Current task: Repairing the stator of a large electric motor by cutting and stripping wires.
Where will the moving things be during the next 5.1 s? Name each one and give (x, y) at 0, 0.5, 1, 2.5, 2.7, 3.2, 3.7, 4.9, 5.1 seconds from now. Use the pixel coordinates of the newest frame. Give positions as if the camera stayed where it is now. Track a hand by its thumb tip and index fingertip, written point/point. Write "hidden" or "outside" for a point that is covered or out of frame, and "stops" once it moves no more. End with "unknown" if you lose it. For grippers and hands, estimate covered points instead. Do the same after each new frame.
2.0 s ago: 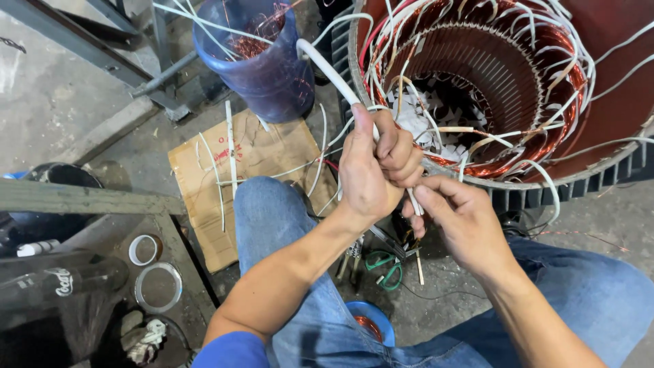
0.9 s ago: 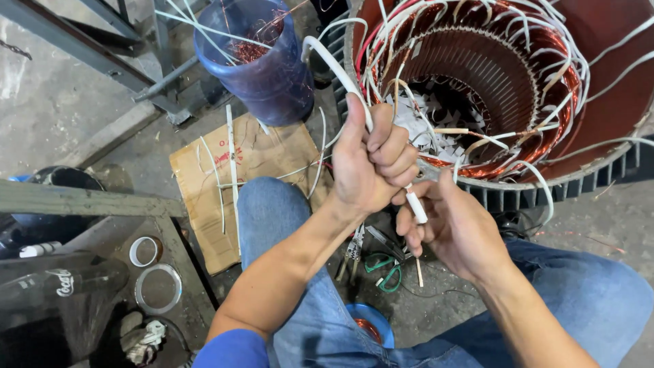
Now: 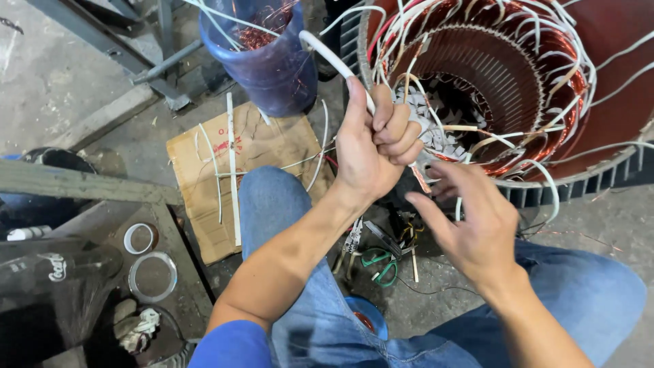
thick white insulated cable: (349, 78) (371, 107) hidden (359, 187) (353, 191) hidden hidden (381, 221) (347, 185)
white-sleeved copper lead wire: (603, 146) (603, 146) (603, 146) outside outside outside outside outside outside
left hand: (348, 78)/(372, 127) (371, 104)/(398, 135) (413, 190)/(430, 180) (391, 159)/(399, 161) (388, 167)/(400, 168) (412, 166)/(419, 169) (426, 178)/(441, 180) (442, 196)/(460, 208) (446, 205)/(452, 211)
right hand: (412, 196)/(435, 162) (443, 172)/(436, 165) (439, 197)/(428, 190) (513, 273)/(489, 227) (508, 197)/(486, 188) (498, 195)/(486, 187) (497, 219)/(478, 215) (489, 195)/(474, 194) (484, 194)/(471, 189)

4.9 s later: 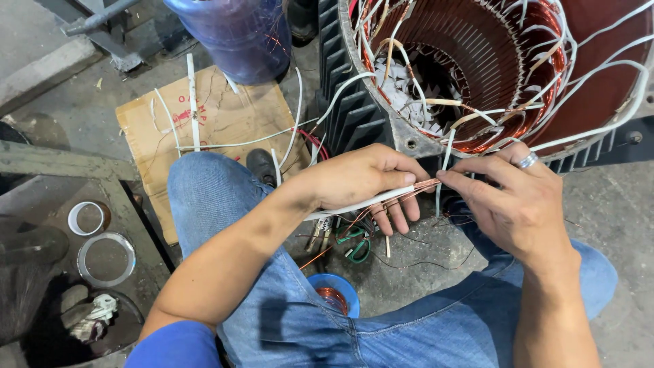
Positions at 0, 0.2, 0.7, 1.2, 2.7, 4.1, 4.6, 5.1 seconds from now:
thick white insulated cable: (353, 205) (316, 168) (292, 198) (334, 159) (255, 134) (276, 141) (290, 129) (304, 118)
white-sleeved copper lead wire: (641, 82) (644, 85) outside outside (477, 153) hidden hidden outside
left hand: (415, 179)/(432, 192) (419, 189)/(424, 195) (409, 203)/(409, 207) (357, 142)/(364, 140) (280, 46)/(294, 51) (293, 66)/(304, 69) (307, 66)/(318, 68) (308, 52)/(318, 52)
right hand: (461, 179)/(446, 177) (456, 178)/(444, 172) (449, 198)/(443, 184) (466, 221)/(444, 185) (290, 97)/(274, 91) unknown

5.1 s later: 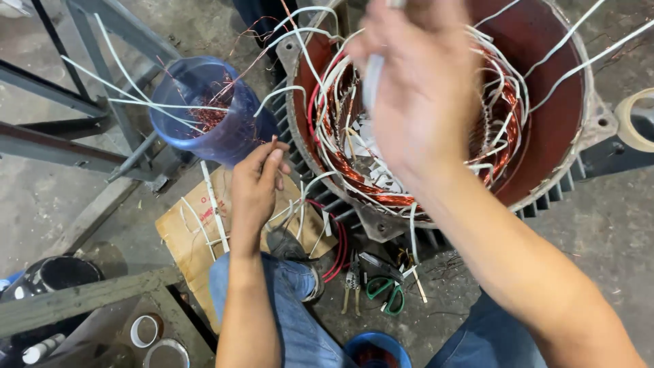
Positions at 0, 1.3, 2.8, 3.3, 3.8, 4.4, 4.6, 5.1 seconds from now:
thick white insulated cable: (290, 210) hidden hidden (283, 154) (267, 146) (264, 148) (262, 147) (259, 149)
white-sleeved copper lead wire: (372, 82) (454, 181) (331, 154) (332, 177) (333, 184) (327, 185) (325, 187) (322, 182)
left hand: (277, 154)/(288, 148) (297, 84)/(303, 76) (301, 81)/(306, 81) (314, 98)/(315, 95) (307, 96)/(309, 96) (310, 96)/(307, 92) (314, 103)/(313, 107) (310, 104)/(314, 108)
right hand: (352, 20)/outside (452, 213)/(458, 215) (328, 143)/(328, 142) (324, 157)/(322, 170) (438, 182)/(428, 181) (431, 235)/(409, 238) (413, 234)/(399, 233) (379, 197)/(369, 190)

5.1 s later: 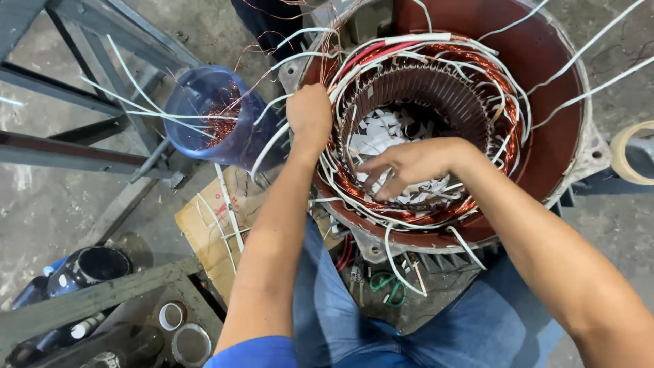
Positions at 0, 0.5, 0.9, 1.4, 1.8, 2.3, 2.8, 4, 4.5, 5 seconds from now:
thick white insulated cable: (268, 146) (267, 148) (274, 136) (274, 142) (274, 151) (274, 149) (289, 151) (283, 167) hidden hidden
white-sleeved copper lead wire: (329, 176) (329, 169) (332, 161) (343, 183) (343, 190) (341, 190) (341, 182) (337, 176) (328, 157) (325, 151)
white-sleeved copper lead wire: (423, 8) (423, 8) (423, 8) outside (358, 11) (383, 10) hidden (470, 18) stops
left hand: (315, 100)/(320, 103) (317, 105)/(323, 110) (319, 99)/(324, 106) (327, 99)/(327, 105) (324, 104)/(325, 109) (323, 108)/(323, 113) (326, 118)/(326, 111) (338, 102)/(339, 89) (309, 90)/(317, 81) (314, 93)/(321, 86)
right hand: (380, 196)/(372, 186) (339, 198)/(343, 195) (348, 191)/(344, 191) (371, 0)/outside (352, 25)/(342, 24) (353, 62)/(341, 65) (367, 46)/(361, 38) (549, 62)/(481, 67) (634, 38)/(580, 42) outside/(626, 39)

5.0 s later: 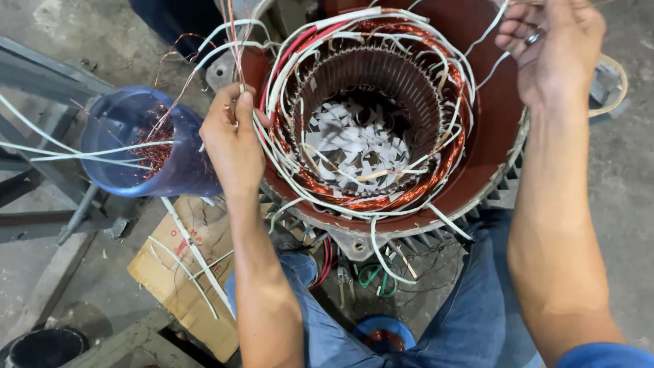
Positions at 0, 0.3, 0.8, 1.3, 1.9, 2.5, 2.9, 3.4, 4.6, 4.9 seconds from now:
thick white insulated cable: hidden hidden hidden (225, 196) (226, 193) (236, 190) (242, 203) (237, 202) (235, 206) (233, 207)
white-sleeved copper lead wire: (274, 158) (271, 159) (280, 170) (289, 188) (284, 170) (289, 161) (297, 169) (297, 173) (289, 195) (287, 198)
left hand: (247, 99)/(253, 90) (240, 100)/(247, 90) (251, 104)/(253, 88) (265, 103)/(272, 91) (260, 109)/(269, 96) (280, 110)/(294, 108) (278, 111)/(283, 104) (275, 116)/(286, 116) (269, 110)/(280, 102) (271, 112)/(281, 99)
right hand: outside outside outside (395, 40)/(354, 47) (271, 82)/(265, 69) (274, 82)/(269, 65) (271, 76)/(261, 65) (263, 78)/(250, 69) (340, 7)/(327, 19) outside

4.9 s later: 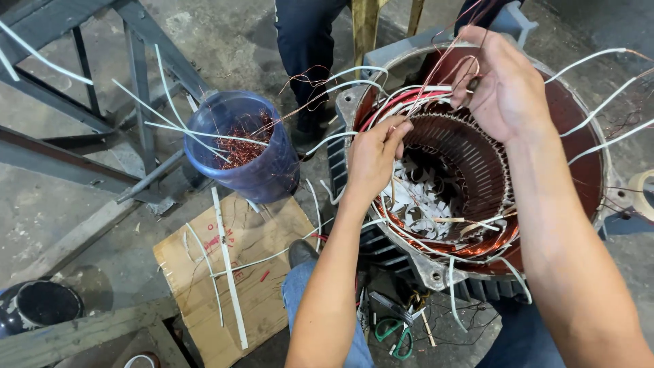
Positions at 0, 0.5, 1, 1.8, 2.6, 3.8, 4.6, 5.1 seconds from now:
white-sleeved copper lead wire: (382, 202) (382, 204) (381, 198) (390, 188) (392, 147) (391, 173) stops
left hand: (407, 127)/(409, 122) (408, 130)/(412, 126) (402, 126)/(407, 124) (404, 130)/(408, 128) (385, 114)/(387, 135) (404, 141)/(406, 138) (404, 128)/(411, 120) (407, 127)/(414, 133)
right hand: (489, 40)/(462, 35) (461, 42)/(445, 36) (485, 76)/(471, 66) (414, 82)/(410, 24) (422, 93)/(448, 27) (451, 59)/(450, 58) (440, 87)/(441, 75) (447, 83)/(442, 82)

